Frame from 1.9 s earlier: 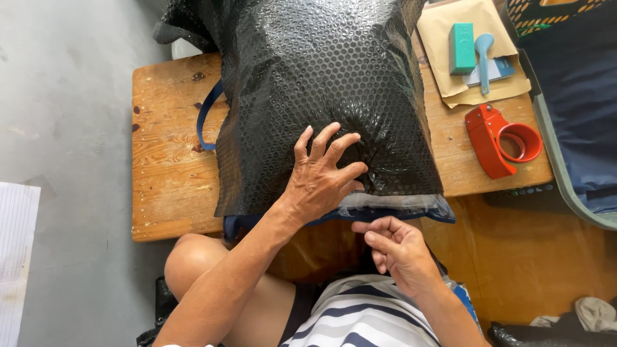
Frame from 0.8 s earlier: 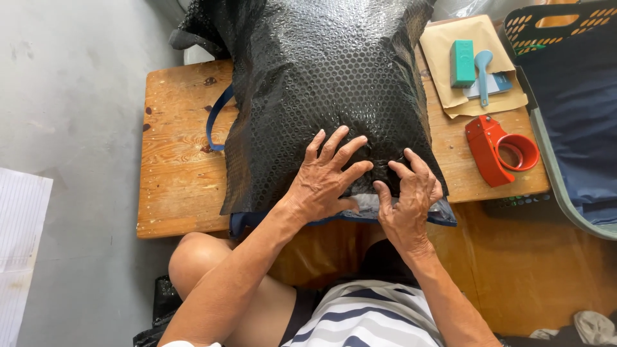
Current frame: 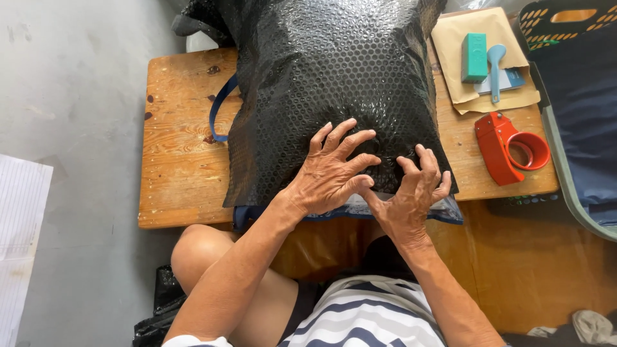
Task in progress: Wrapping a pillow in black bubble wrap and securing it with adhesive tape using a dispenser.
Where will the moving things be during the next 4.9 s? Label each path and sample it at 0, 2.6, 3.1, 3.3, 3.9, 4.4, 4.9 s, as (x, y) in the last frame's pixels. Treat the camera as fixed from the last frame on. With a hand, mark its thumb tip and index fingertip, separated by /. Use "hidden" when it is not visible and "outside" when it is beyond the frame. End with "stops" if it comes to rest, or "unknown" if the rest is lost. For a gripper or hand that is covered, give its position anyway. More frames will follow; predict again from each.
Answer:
black bubble wrap sheet: (335, 82) (329, 54) (326, 63) (322, 53) (332, 50) outside (323, 59)
white pillow in blue and clear bag: (357, 207) (378, 206) (391, 200) hidden hidden hidden hidden
left hand: (375, 185)/(375, 163) (368, 200)/(381, 153) (364, 206)/(387, 144) (378, 168)/(385, 126) outside outside (198, 163)/(186, 132)
right hand: (357, 180)/(398, 160) (430, 196)/(439, 189) (365, 83)/(375, 41) (362, 22)/outside outside outside (450, 166)/(494, 152)

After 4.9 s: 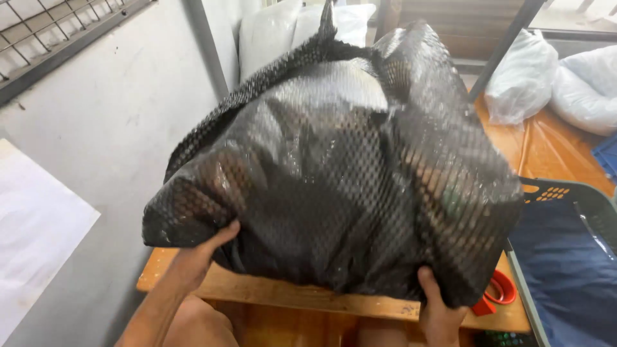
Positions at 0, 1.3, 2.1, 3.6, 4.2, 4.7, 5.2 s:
black bubble wrap sheet: (337, 173) (338, 220) (334, 198) (346, 179) (341, 181) (336, 187) (345, 78)
left hand: (237, 222)/(230, 201) (236, 153)/(236, 153) (261, 122)/(261, 128) (276, 97)/(274, 103) (283, 120)/(275, 126) (274, 89)/(258, 94) (194, 17)/(187, 27)
right hand: (425, 270)/(461, 267) (433, 144)/(441, 143) (411, 130)/(412, 136) (432, 103)/(439, 99) (404, 116)/(410, 128) (406, 105)/(410, 114) unknown

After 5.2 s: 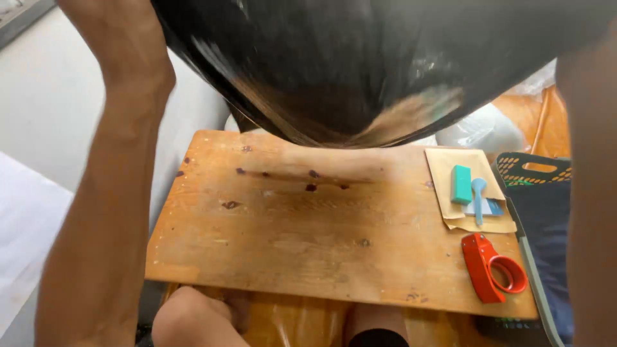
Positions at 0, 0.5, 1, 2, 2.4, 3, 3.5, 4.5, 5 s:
black bubble wrap sheet: (357, 58) (325, 223) (336, 212) (333, 219) (335, 213) (334, 189) (337, 199) (328, 203) (337, 201)
white pillow in blue and clear bag: hidden (386, 297) (340, 323) (340, 323) (343, 320) (342, 241) (346, 241) (340, 241) (345, 239)
left hand: outside outside (220, 202)/(239, 211) (232, 238)/(206, 218) (316, 338)/(345, 283) (305, 271)/(339, 218) (311, 259)/(314, 209) (222, 253)/(208, 247) (306, 245)/(302, 240)

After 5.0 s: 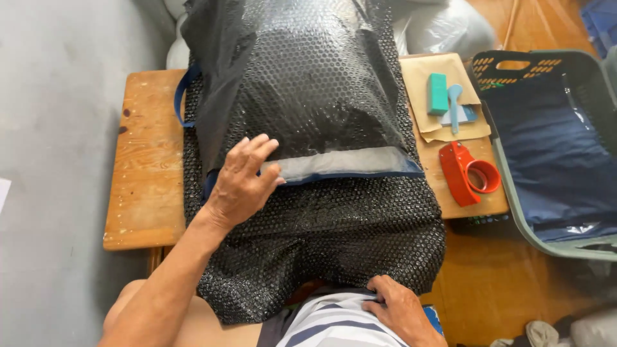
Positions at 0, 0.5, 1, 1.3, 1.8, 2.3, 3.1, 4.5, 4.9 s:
black bubble wrap sheet: (308, 125) (310, 142) (308, 139) (308, 139) (307, 131) (307, 106) (303, 92) (325, 89) (321, 88)
left hand: (282, 176)/(275, 171) (300, 314)/(296, 287) (292, 293)/(283, 283) (323, 294)/(311, 269) (267, 270)/(281, 252) (231, 206)/(231, 195) (203, 82)/(199, 71) (337, 115)/(337, 76) (337, 116)/(336, 77)
right hand: (366, 305)/(371, 291) (363, 287)/(360, 286) (362, 276)/(367, 279) (362, 273)/(365, 276) (388, 248)/(390, 242) (401, 192)/(405, 188) (401, 59)/(400, 57) (418, 84)/(412, 92) (410, 90)/(406, 88)

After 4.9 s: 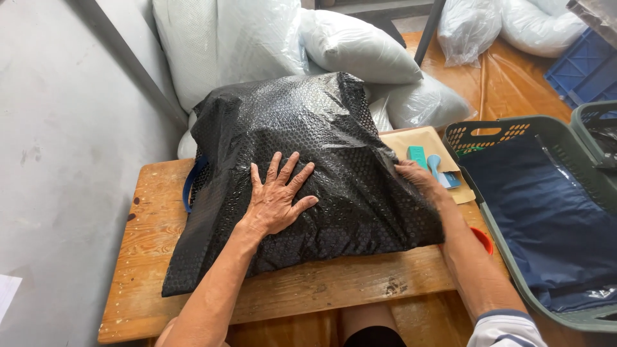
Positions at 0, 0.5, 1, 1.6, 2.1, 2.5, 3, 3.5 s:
black bubble wrap sheet: (304, 173) (309, 183) (305, 179) (293, 180) stops
left hand: (317, 200)/(313, 166) (319, 200)/(315, 166) (320, 199)/(315, 165) (196, 192)/(206, 198) (178, 193)/(176, 192) (167, 187)/(151, 175) (169, 185)/(160, 185) (166, 190)/(155, 189)
right hand: (386, 167)/(383, 165) (408, 156)/(414, 140) (409, 152)/(410, 145) (408, 151)/(411, 147) (411, 151)/(413, 147) stops

